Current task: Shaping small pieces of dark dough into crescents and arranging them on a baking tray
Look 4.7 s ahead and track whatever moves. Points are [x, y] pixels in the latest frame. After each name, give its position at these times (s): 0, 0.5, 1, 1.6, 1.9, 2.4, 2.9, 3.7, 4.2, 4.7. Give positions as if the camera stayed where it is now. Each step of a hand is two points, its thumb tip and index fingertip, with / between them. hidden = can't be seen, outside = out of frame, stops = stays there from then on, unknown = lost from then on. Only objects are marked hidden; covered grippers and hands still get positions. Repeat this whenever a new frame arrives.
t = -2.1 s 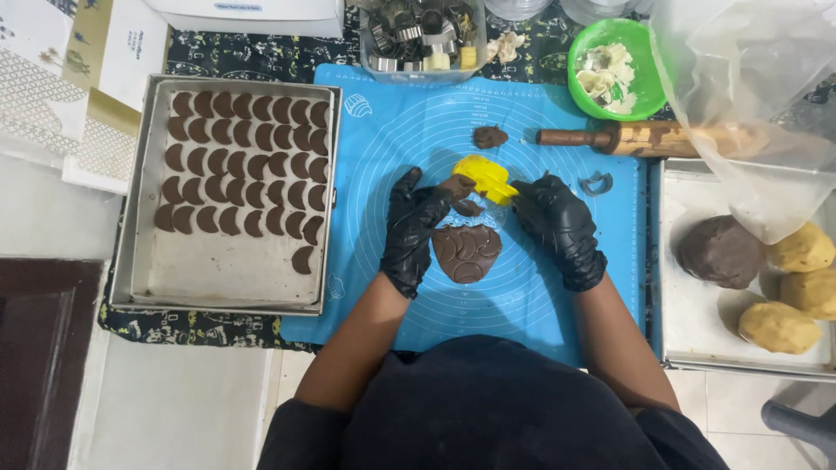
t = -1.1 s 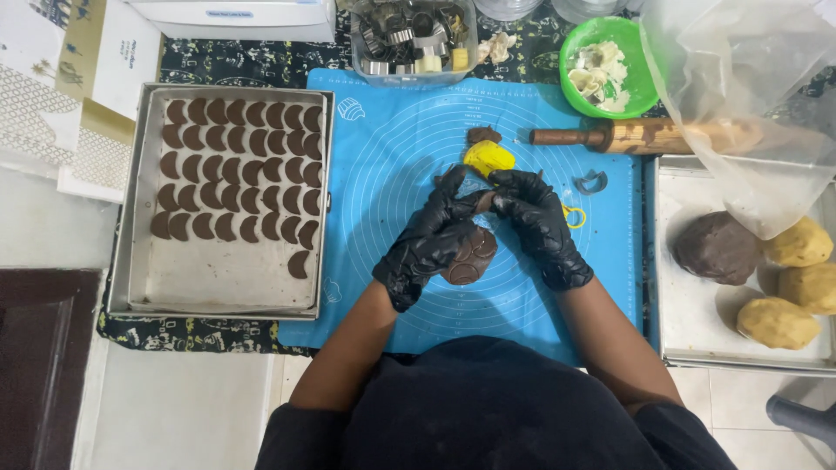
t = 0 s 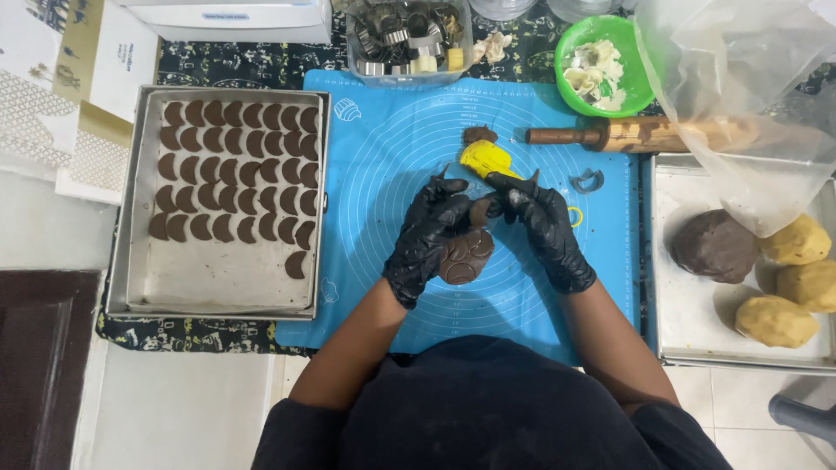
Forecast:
dark dough crescent: [479, 210] [381, 218] [269, 264] [268, 262] [271, 259] stops
dark dough crescent: hidden hidden hidden hidden hidden hidden hidden [448, 197] [441, 211] [247, 262]
left hand: [462, 213]/[468, 188] [366, 223]/[366, 189] [264, 266]/[257, 241] [248, 252]/[243, 242] [265, 254]/[248, 240] [265, 265]/[250, 261] [274, 267]/[257, 249] [410, 249]/[399, 200] [434, 217]/[432, 199] [254, 254]/[245, 259]
right hand: [511, 195]/[494, 182] [527, 185]/[510, 172] [509, 191]/[495, 184] [514, 186]/[500, 183] [514, 188]/[501, 184] [517, 189]/[504, 187] [490, 202]/[483, 189] [458, 208]/[458, 196] [471, 201]/[462, 193] [490, 193]/[478, 189]

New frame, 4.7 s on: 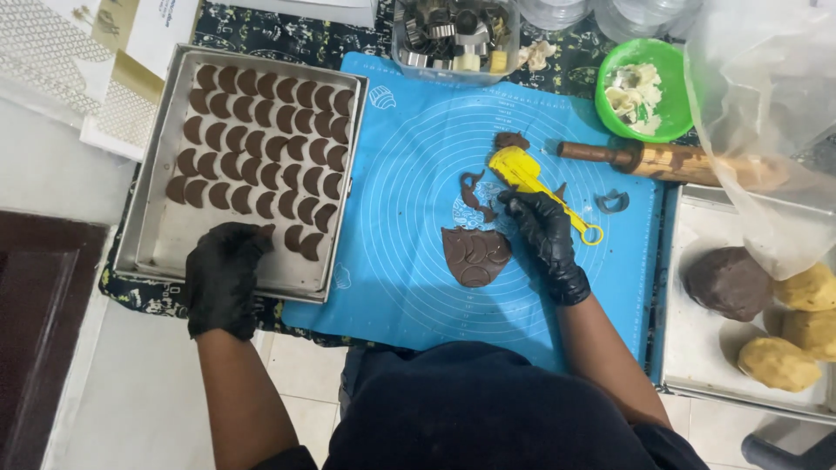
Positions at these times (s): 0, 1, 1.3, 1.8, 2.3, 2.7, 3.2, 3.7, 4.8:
yellow spatula: [538, 188] [538, 188] [537, 189] [554, 196] [533, 201] [530, 217] [551, 226] [544, 211] [554, 170]
thin curved dark dough scrap: [472, 197] [472, 197] [472, 197] [484, 206] [475, 180] [479, 187] [484, 197] [490, 206] [474, 198]
left hand: [274, 227]/[264, 232] [255, 231]/[243, 232] [350, 216]/[338, 204] [499, 214]/[491, 171] [510, 225]/[514, 208] [503, 204]/[503, 189] [488, 205]/[490, 188] [489, 172]/[484, 142] [461, 184]/[466, 157]
right hand: [518, 199]/[505, 193] [520, 204]/[512, 192] [553, 215]/[554, 184] [556, 235]/[561, 217] [540, 242]/[533, 232] [552, 253]/[539, 244] [584, 265]/[572, 247] [553, 253]/[556, 242] [555, 194]/[564, 198]

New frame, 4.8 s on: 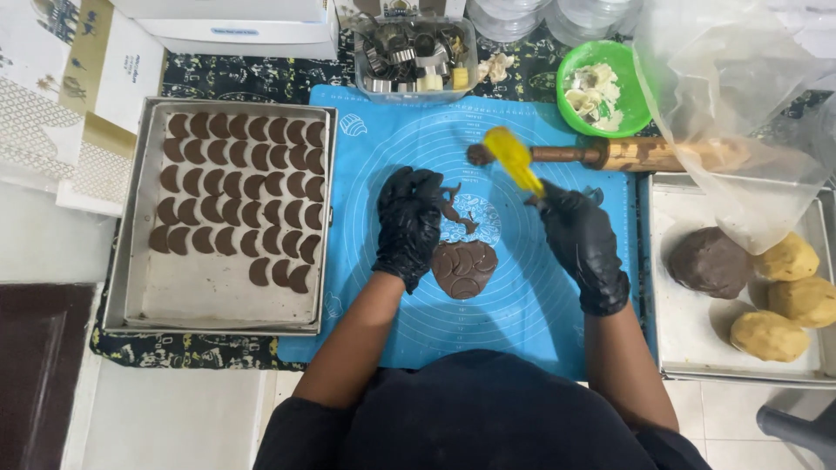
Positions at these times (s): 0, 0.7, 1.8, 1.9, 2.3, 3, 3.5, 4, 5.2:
yellow spatula: [525, 176] [503, 183] [501, 218] [511, 228] [486, 238] [497, 178] [474, 194] [500, 176] [516, 174]
thin curved dark dough scrap: [453, 213] [453, 213] [453, 213] [453, 213] [453, 213] [459, 158] [475, 166] stops
left hand: [438, 200]/[440, 173] [380, 167]/[436, 161] [376, 191]/[421, 172] [375, 190]/[418, 170] [367, 189]/[410, 165] [382, 218]/[374, 162] [403, 218]/[387, 167] [386, 231]/[370, 188] [407, 223]/[389, 193]
right hand: [530, 198]/[540, 201] [510, 225]/[525, 220] [517, 250]/[525, 242] [527, 257]/[539, 245] [522, 254]/[509, 234] [512, 215]/[516, 204] [498, 212]/[501, 209] [512, 207]/[515, 185] [520, 211]/[524, 187]

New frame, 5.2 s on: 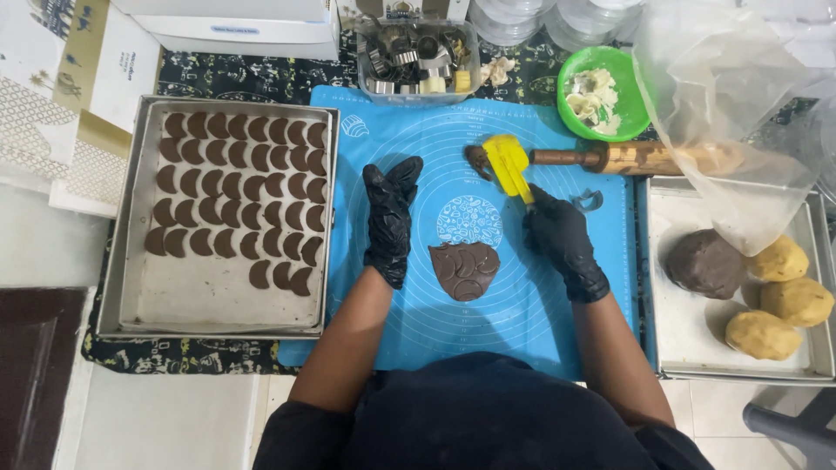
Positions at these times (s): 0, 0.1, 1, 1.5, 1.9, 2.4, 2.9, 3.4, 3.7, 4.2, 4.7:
yellow spatula: [517, 180] [522, 181] [514, 249] [517, 264] [527, 283] [536, 285] [553, 267] [542, 304] [527, 298] [531, 300] [547, 284]
dark dough crescent: hidden hidden [490, 267] [490, 267] [490, 267] [494, 267] [493, 268] [493, 268] [490, 270] [492, 271] [507, 257]
left hand: [408, 228]/[390, 198] [438, 213]/[417, 180] [455, 210]/[453, 185] [456, 213]/[451, 184] [464, 205]/[452, 181] [444, 204]/[439, 180] [465, 224]/[469, 198] [453, 216]/[458, 195] [450, 214]/[455, 194] [458, 223]/[462, 195] [461, 229]/[464, 199]
right hand: [522, 217]/[525, 193] [529, 209]/[531, 191] [535, 280]/[533, 257] [546, 290]/[557, 273] [536, 316]/[550, 291] [560, 309]/[549, 291] [570, 294]/[573, 278] [566, 329]/[569, 309] [547, 313]/[546, 299] [558, 315]/[548, 311] [577, 311]/[563, 297]

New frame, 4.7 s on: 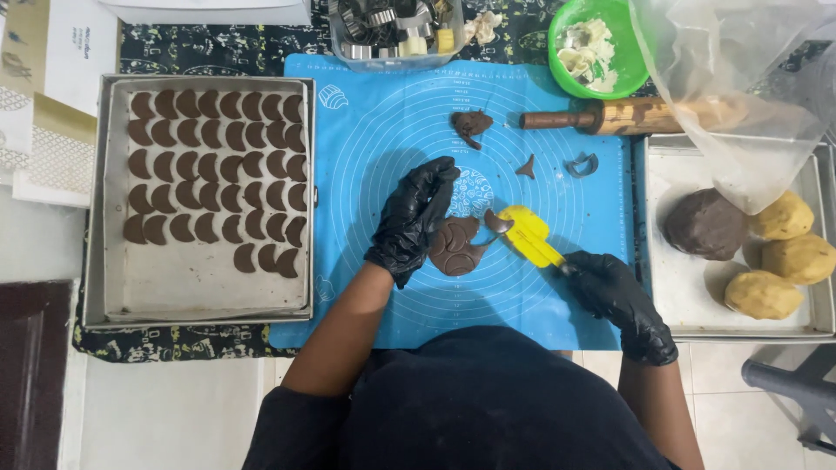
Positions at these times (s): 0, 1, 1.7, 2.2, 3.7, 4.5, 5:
yellow spatula: [541, 249] [513, 197] [524, 185] stops
dark dough crescent: [496, 223] [362, 202] [221, 257] [219, 259] hidden hidden hidden
left hand: [447, 196]/[450, 165] [365, 222]/[342, 174] [232, 256]/[201, 227] [213, 253]/[205, 236] [282, 265]/[268, 239] [271, 262]/[252, 243] [276, 251]/[252, 232]
right hand: [571, 276]/[557, 262] [525, 225]/[535, 217] [529, 224]/[537, 208] [531, 221]/[540, 207] [529, 224]/[539, 209] stops

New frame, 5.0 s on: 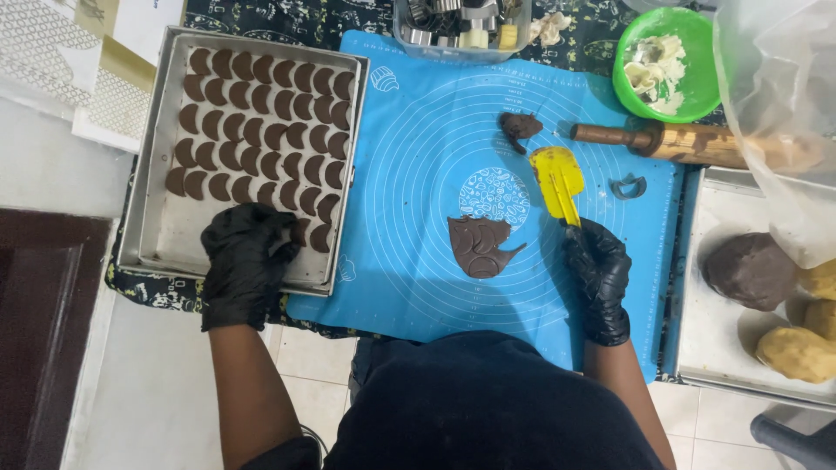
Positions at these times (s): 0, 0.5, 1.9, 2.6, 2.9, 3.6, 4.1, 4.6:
yellow spatula: [564, 198] [566, 200] [564, 199] [548, 223] [529, 220] [535, 244] [539, 243] [538, 230]
flat scored piece of dark dough: hidden hidden [492, 236] [492, 236] [492, 236] [492, 238] [493, 235] [502, 189]
left hand: [304, 225]/[284, 202] [278, 219]/[259, 203] [242, 216]/[232, 226] [264, 205]/[254, 181] [470, 205]/[450, 147] [485, 209]/[476, 158] [427, 184]/[438, 150] [456, 237]/[457, 224]
right hand: [557, 241]/[573, 225] [557, 238]/[573, 220] [562, 243]/[581, 222] [555, 258]/[564, 239] [545, 252]/[552, 229] [561, 258]/[563, 239] [573, 244]/[558, 233] [560, 264]/[551, 244]

